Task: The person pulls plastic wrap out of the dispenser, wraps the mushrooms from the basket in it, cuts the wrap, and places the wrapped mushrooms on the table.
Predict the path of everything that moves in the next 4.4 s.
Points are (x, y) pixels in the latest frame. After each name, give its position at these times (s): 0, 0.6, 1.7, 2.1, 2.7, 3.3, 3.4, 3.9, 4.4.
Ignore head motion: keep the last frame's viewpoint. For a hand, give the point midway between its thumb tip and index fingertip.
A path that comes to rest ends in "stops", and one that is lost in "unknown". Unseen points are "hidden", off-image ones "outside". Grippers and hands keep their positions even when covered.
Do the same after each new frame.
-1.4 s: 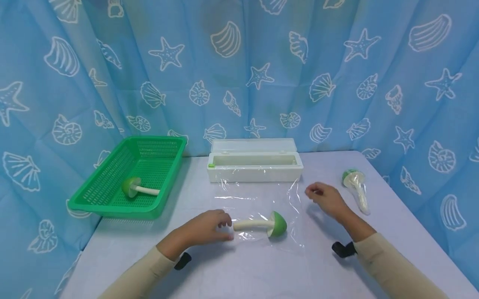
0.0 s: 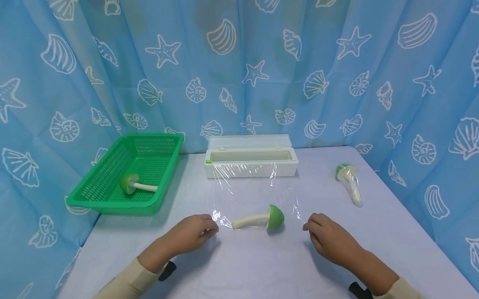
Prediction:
green-capped toy mushroom: (264, 219) (264, 219) (262, 204) (260, 200) (257, 193) (256, 184) (256, 183) stops
clear plastic wrap sheet: (257, 203) (255, 202) (253, 194) (252, 189) (253, 187) (252, 183) stops
left hand: (221, 229) (222, 205) (234, 213) (232, 207) (229, 198) (227, 187) (227, 185) stops
right hand: (307, 228) (297, 201) (279, 209) (281, 204) (283, 195) (279, 181) (277, 182) (277, 178) (273, 178)

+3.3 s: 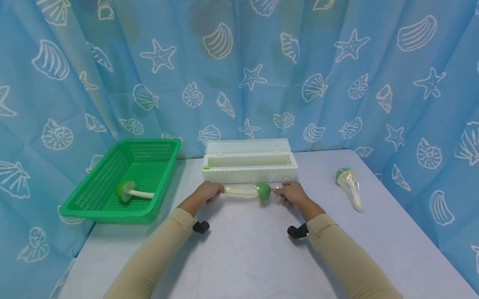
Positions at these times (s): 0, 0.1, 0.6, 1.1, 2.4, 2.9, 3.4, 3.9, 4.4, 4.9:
small green slide cutter: (206, 167) (206, 167) (206, 167) (206, 167) (206, 167) (206, 167) (218, 167) (229, 167) (240, 167) (294, 166)
left hand: (225, 192) (225, 190) (227, 187) (226, 188) (216, 164) (219, 167) stops
right hand: (278, 186) (276, 186) (276, 183) (272, 182) (245, 162) (216, 167) (210, 167) (217, 167) (244, 165) (294, 163)

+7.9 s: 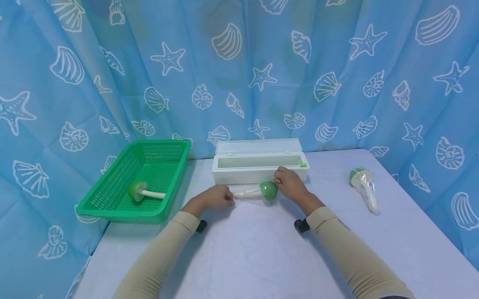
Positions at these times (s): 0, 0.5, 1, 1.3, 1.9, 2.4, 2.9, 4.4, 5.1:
green-capped toy mushroom: (260, 193) (265, 192) (266, 196) (266, 196) (273, 189) (279, 190) (276, 193) (276, 187) (271, 191)
clear plastic wrap sheet: (254, 192) (259, 192) (261, 195) (261, 197) (268, 190) (274, 191) (272, 194) (271, 188) (266, 192)
left hand: (237, 201) (249, 197) (251, 192) (251, 196) (258, 191) (266, 195) (263, 193) (266, 200) (270, 201)
right hand: (279, 181) (281, 179) (275, 190) (276, 183) (279, 170) (282, 168) (277, 173) (271, 165) (271, 163)

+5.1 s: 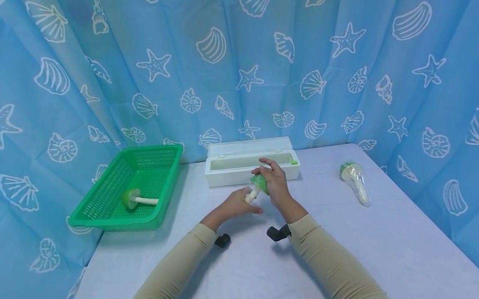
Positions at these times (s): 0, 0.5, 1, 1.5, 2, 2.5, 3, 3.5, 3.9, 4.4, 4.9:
green-capped toy mushroom: (256, 188) (251, 170) (247, 162) (265, 170) (305, 165) (328, 169) (333, 182) (333, 182) (330, 182) (329, 180) (328, 177)
clear plastic wrap sheet: (254, 189) (249, 172) (247, 165) (265, 173) (305, 167) (329, 172) (333, 184) (334, 184) (331, 184) stops
left hand: (264, 199) (256, 180) (255, 173) (261, 173) (255, 190) (240, 192) (232, 193) (225, 188) (215, 176) (220, 170) (218, 168)
right hand: (262, 162) (265, 171) (255, 184) (265, 180) (304, 175) (331, 176) (338, 185) (337, 188) (336, 187) (316, 166) (294, 160)

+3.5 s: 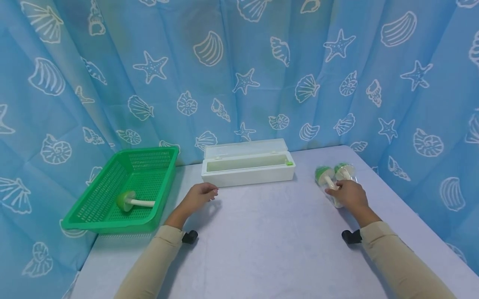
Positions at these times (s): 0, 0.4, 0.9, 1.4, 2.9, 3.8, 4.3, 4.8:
clear plastic wrap sheet: hidden hidden hidden hidden hidden (231, 170) (246, 167) (244, 167)
left hand: (222, 189) (211, 177) (217, 171) (214, 169) (213, 171) (215, 167) (223, 169) (223, 165)
right hand: (331, 188) (330, 186) (310, 166) (290, 161) (210, 175) (251, 174) (272, 161) (270, 158)

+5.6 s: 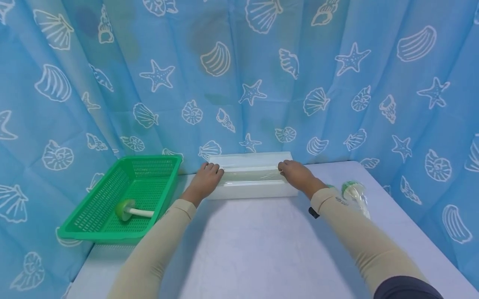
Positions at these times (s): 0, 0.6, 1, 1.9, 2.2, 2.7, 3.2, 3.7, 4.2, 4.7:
clear plastic wrap sheet: (251, 177) (253, 175) (252, 173) (251, 171) (250, 171) (252, 168) (253, 164) (253, 160) (253, 157) (253, 153)
left hand: (224, 173) (222, 164) (220, 161) (215, 159) (213, 159) (219, 152) (217, 145) (214, 138) (214, 131) (212, 126)
right hand: (283, 172) (291, 163) (291, 158) (288, 150) (287, 147) (292, 148) (297, 141) (298, 137) (300, 131) (305, 124)

